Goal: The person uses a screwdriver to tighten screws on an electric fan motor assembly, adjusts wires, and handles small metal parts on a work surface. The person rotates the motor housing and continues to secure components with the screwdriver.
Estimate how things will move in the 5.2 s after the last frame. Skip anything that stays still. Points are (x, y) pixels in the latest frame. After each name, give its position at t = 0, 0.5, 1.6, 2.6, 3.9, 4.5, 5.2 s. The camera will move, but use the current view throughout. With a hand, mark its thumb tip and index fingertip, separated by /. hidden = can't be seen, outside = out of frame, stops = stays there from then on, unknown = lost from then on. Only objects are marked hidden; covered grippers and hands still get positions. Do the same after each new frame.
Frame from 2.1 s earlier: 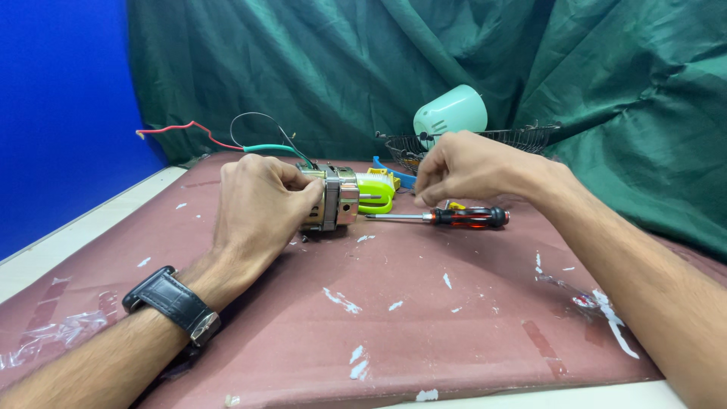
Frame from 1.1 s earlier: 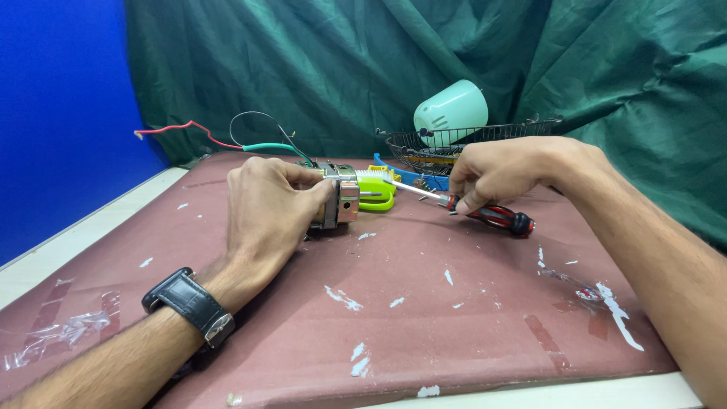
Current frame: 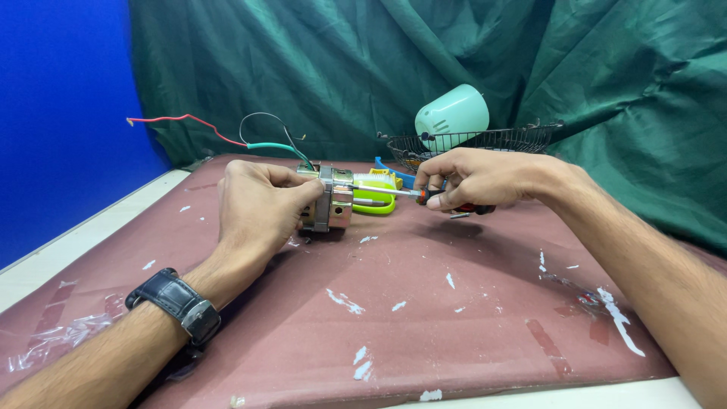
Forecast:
right hand: (430, 210)/(415, 201) (426, 208)/(418, 200) (420, 199)/(424, 197) (420, 194)/(422, 202) (415, 200)/(426, 213) (411, 209)/(415, 196) (415, 217)/(412, 184)

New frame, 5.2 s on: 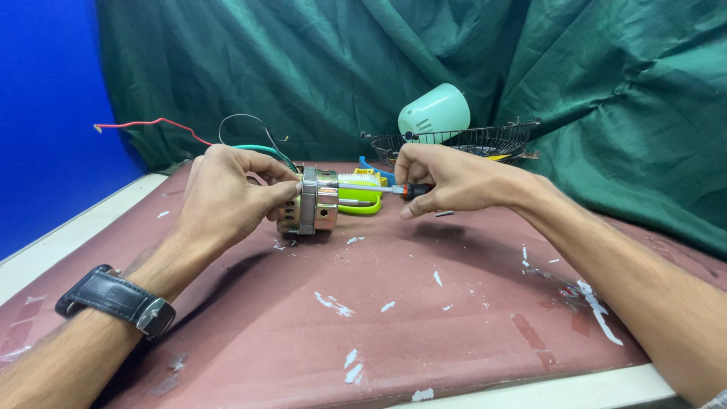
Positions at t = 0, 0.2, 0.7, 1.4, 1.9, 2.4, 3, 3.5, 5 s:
right hand: (403, 216)/(399, 183) (406, 200)/(397, 188) (404, 195)/(395, 188) (389, 211)/(387, 184) (403, 208)/(403, 189) (403, 200)/(399, 193) (399, 195)/(394, 192) (402, 197)/(396, 191) (399, 213)/(402, 184)

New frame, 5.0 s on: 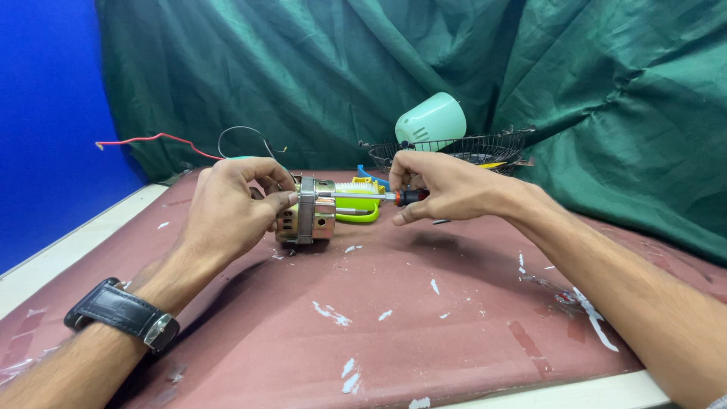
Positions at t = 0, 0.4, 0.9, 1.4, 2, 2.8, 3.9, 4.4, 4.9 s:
right hand: (396, 221)/(398, 192) (396, 205)/(395, 201) (389, 225)/(388, 191) (398, 218)/(399, 190) (402, 209)/(400, 190) (394, 202)/(391, 188) (392, 202)/(387, 196) (393, 203)/(389, 197) (389, 217)/(395, 195)

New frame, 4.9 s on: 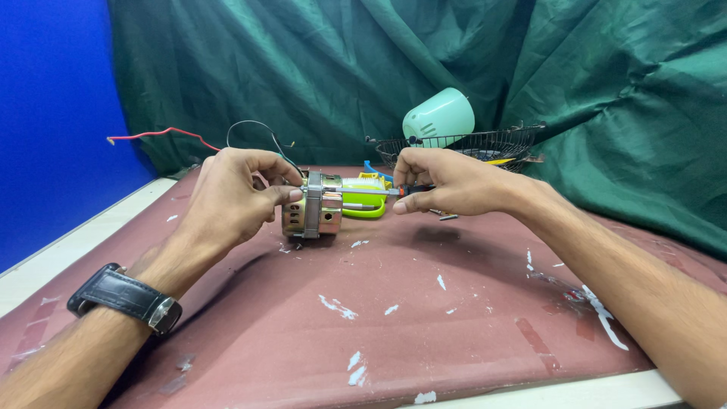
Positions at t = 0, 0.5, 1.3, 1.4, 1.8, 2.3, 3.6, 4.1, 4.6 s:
right hand: (396, 212)/(402, 191) (403, 218)/(409, 186) (402, 202)/(397, 188) (396, 196)/(389, 184) (402, 212)/(410, 192) (395, 218)/(403, 190) (397, 198)/(395, 197) stops

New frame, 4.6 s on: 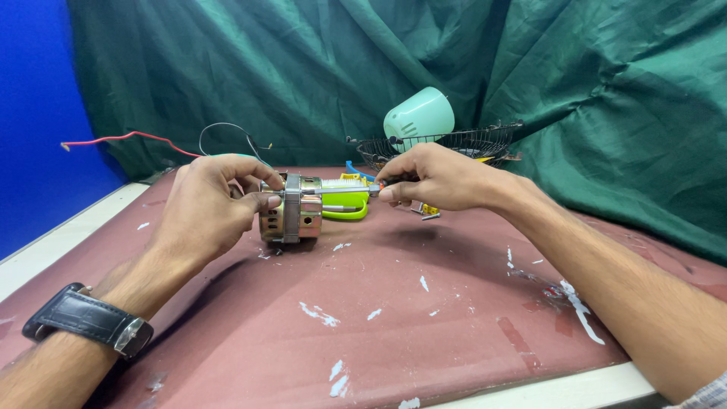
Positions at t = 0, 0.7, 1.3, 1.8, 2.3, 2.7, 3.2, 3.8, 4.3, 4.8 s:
right hand: (382, 199)/(375, 189) (382, 199)/(383, 200) (384, 198)/(383, 197) (380, 200)/(381, 202) (385, 204)/(383, 198) (386, 213)/(388, 190) (376, 222)/(373, 184) (375, 217)/(375, 186) (381, 212)/(387, 190) (377, 199)/(371, 195)

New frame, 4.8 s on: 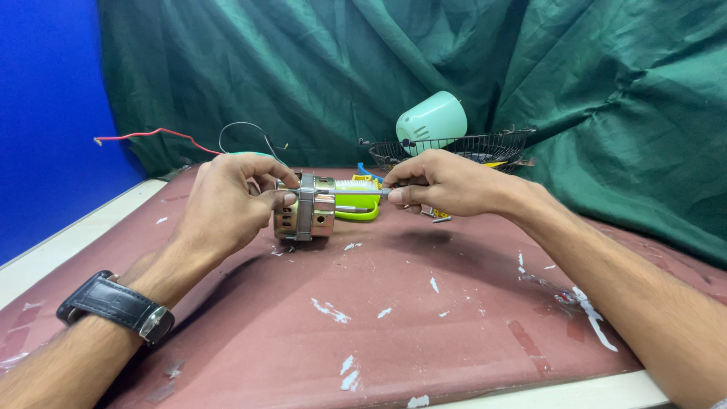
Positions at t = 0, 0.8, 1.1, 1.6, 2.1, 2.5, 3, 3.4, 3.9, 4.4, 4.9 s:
left hand: (289, 195)/(295, 179) (294, 193)/(294, 185) (293, 191)/(294, 182) (293, 190)/(294, 183) (290, 190)/(292, 181) (278, 188)/(286, 178) (283, 190)/(287, 180) (275, 188)/(283, 179) (275, 188)/(281, 178) (279, 187)/(283, 177) (281, 187)/(283, 177)
right hand: (390, 200)/(383, 196) (390, 193)/(385, 197) (389, 183)/(389, 195) (397, 204)/(399, 177) (390, 197)/(394, 187) (378, 214)/(373, 190) (383, 204)/(370, 176) (379, 202)/(368, 188) (377, 196)/(364, 176) (371, 204)/(364, 202) (364, 198)/(375, 198)

